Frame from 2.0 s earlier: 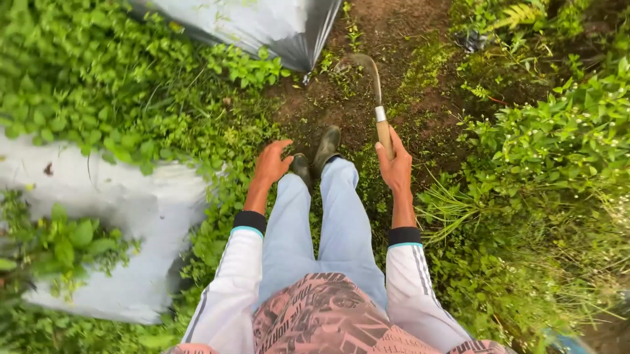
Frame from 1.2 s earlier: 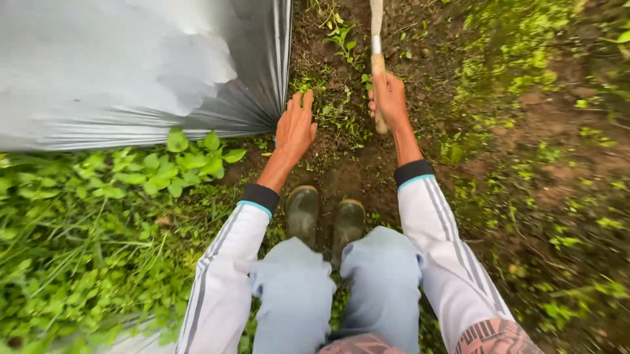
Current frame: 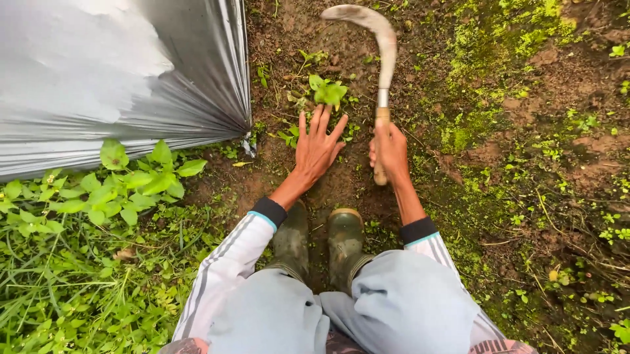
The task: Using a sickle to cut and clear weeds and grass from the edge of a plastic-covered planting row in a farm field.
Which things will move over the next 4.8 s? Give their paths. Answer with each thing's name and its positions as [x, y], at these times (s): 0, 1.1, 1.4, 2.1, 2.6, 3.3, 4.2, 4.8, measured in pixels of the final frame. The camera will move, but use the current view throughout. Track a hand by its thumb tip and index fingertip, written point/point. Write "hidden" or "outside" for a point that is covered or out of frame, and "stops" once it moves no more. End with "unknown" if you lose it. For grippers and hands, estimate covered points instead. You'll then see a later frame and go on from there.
curved sickle with wooden handle: [384, 88] [349, 106] [352, 94] [373, 131] [396, 116] [354, 133] [353, 143] [229, 290]
clump of broad-leaved weeds: [328, 92] [317, 99] [317, 99] [334, 118] [334, 117] [322, 110] [308, 98] [92, 285]
left hand: [342, 143]/[346, 117] [307, 135]/[307, 130] [329, 138]/[309, 110] [331, 160]/[323, 114] [313, 158]/[321, 122] [330, 137]/[328, 111] [321, 114]/[325, 92] [137, 274]/[33, 292]
right hand: [379, 125]/[373, 132] [362, 136]/[368, 154] [362, 128]/[362, 136] [370, 164]/[368, 171] [384, 150]/[376, 154] [364, 163]/[363, 171] [365, 177]/[366, 186] [316, 351]/[334, 327]

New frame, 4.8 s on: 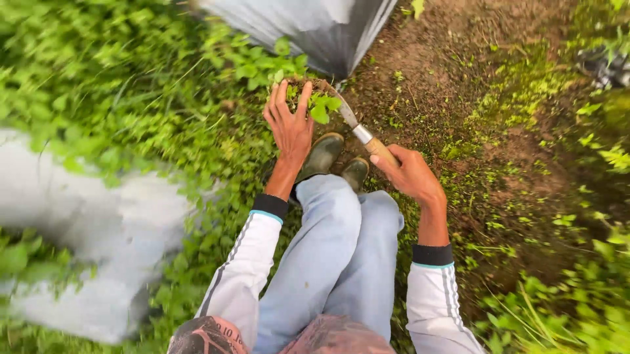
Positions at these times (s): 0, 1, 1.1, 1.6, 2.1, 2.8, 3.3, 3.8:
curved sickle with wooden handle: [355, 126] [535, 160] [600, 131] outside [600, 35] [581, 86] [548, 102] [558, 97]
bunch of thin grass and weeds: hidden hidden hidden hidden hidden [620, 28] [612, 39] [610, 37]
left hand: [307, 106]/[308, 84] [330, 180]/[322, 157] [358, 161]/[349, 136] outside outside [590, 52]/[622, 66] [595, 44]/[597, 44] [596, 40]/[601, 40]
right hand: [376, 158]/[379, 161] [528, 245]/[551, 230] [567, 224]/[591, 210] outside [568, 40]/[555, 49] [550, 69]/[542, 72] [525, 98]/[510, 96] [538, 98]/[515, 99]

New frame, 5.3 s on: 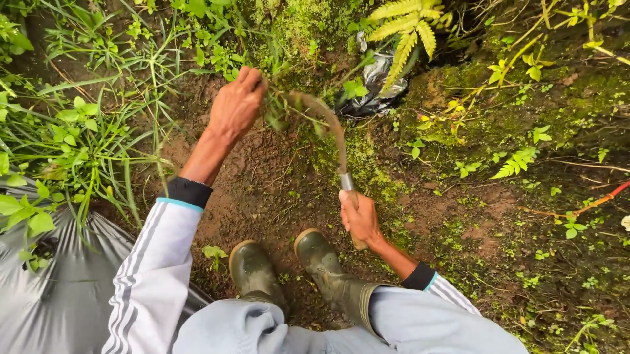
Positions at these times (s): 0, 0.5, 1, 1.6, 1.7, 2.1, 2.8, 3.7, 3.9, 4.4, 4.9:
curved sickle with wooden handle: [344, 170] [407, 156] [380, 140] [360, 154] [373, 146] [351, 132] [351, 132] [315, 126] [306, 120] [314, 140] [337, 122]
bunch of thin grass and weeds: [276, 100] [341, 77] [274, 87] [294, 110] [293, 112] [273, 105] [284, 111] [206, 126] [217, 133] [242, 137] [245, 141]
left hand: [260, 87]/[258, 82] [346, 98]/[366, 88] [259, 73]/[259, 78] [290, 105]/[292, 107] [287, 107]/[288, 110] [261, 103]/[264, 107] [280, 113]/[287, 109] [192, 133]/[190, 133] [213, 144]/[212, 144] [244, 147]/[247, 143] [244, 157]/[248, 156]
right hand: [343, 196]/[342, 211] [389, 184]/[372, 197] [367, 166]/[355, 185] [350, 180]/[342, 201] [360, 171]/[349, 192] [342, 161]/[334, 180] [343, 159]/[334, 180] [312, 154]/[309, 181] [308, 148]/[301, 171] [312, 166]/[307, 185] [329, 150]/[324, 168]

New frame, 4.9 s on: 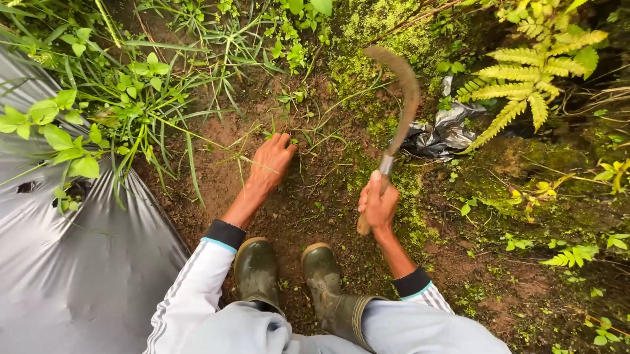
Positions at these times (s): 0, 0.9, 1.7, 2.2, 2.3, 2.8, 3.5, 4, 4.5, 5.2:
curved sickle with wooden handle: [392, 151] [378, 166] [380, 145] [376, 115] [359, 120] [368, 119] [358, 117] [343, 142] [348, 123] [353, 130]
bunch of thin grass and weeds: [290, 140] [304, 134] [316, 108] [275, 114] [265, 118] [247, 142] [243, 153] [242, 150] [244, 156] [242, 150]
left hand: [283, 154]/[287, 154] [305, 144]/[305, 144] [323, 115]/[327, 96] [261, 107]/[265, 103] [251, 115]/[253, 109] [239, 159]/[246, 141] [243, 174]/[251, 162] [252, 176]/[255, 164] [265, 175]/[264, 167] [257, 164]/[259, 160]
right hand: [375, 175]/[364, 190] [365, 190]/[353, 209] [361, 174]/[356, 190] [358, 151]/[351, 154] [348, 157]/[342, 162] [353, 152]/[347, 162] [341, 148]/[333, 158] [332, 173]/[323, 186] [334, 152]/[325, 163] [339, 161]/[330, 172]

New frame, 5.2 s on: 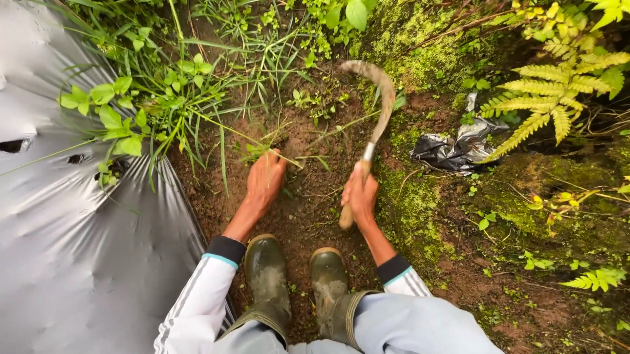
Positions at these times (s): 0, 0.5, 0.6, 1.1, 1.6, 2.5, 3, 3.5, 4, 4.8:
curved sickle with wooden handle: [374, 140] [363, 155] [367, 158] [357, 152] [357, 151] [359, 160] [369, 127] [359, 116] [361, 110] [345, 95]
bunch of thin grass and weeds: [266, 150] [257, 144] [257, 143] [265, 145] [266, 140] [264, 138] [239, 149] stops
left hand: [278, 167]/[281, 163] [265, 160]/[267, 159] [268, 160]/[268, 161] [283, 160]/[285, 160] [279, 156]/[282, 158] [281, 151]/[282, 150] [228, 173]/[226, 173] [256, 182]/[257, 163] [264, 192]/[259, 169] [265, 193]/[261, 172]
right hand: [359, 168]/[349, 178] [350, 181]/[340, 195] [352, 186]/[343, 199] [347, 178]/[338, 192] [349, 179]/[340, 193] [356, 200]/[348, 191] [353, 161]/[343, 172] [346, 151]/[335, 161] [347, 144]/[337, 156] [337, 131]/[326, 143]

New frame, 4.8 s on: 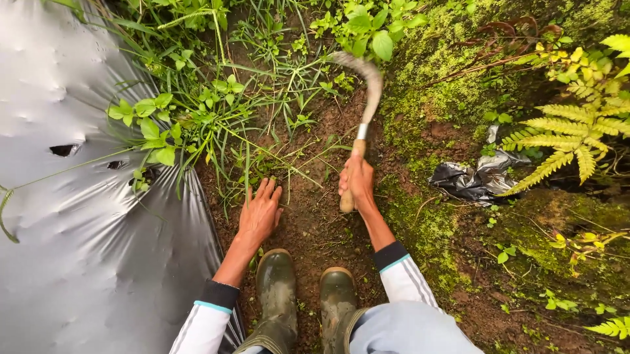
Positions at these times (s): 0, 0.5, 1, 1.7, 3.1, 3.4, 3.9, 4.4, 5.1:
curved sickle with wooden handle: [366, 121] [370, 126] [355, 166] [380, 140] [371, 134] [369, 136] [375, 145] [381, 155] [382, 157]
right hand: [356, 155]/[344, 165] [360, 158]/[349, 172] [352, 199]/[346, 215] [367, 174]/[357, 184] [357, 165]/[345, 175] [355, 168]/[344, 179] [363, 177]/[352, 189] [366, 186]/[356, 197] [367, 187]/[356, 199]

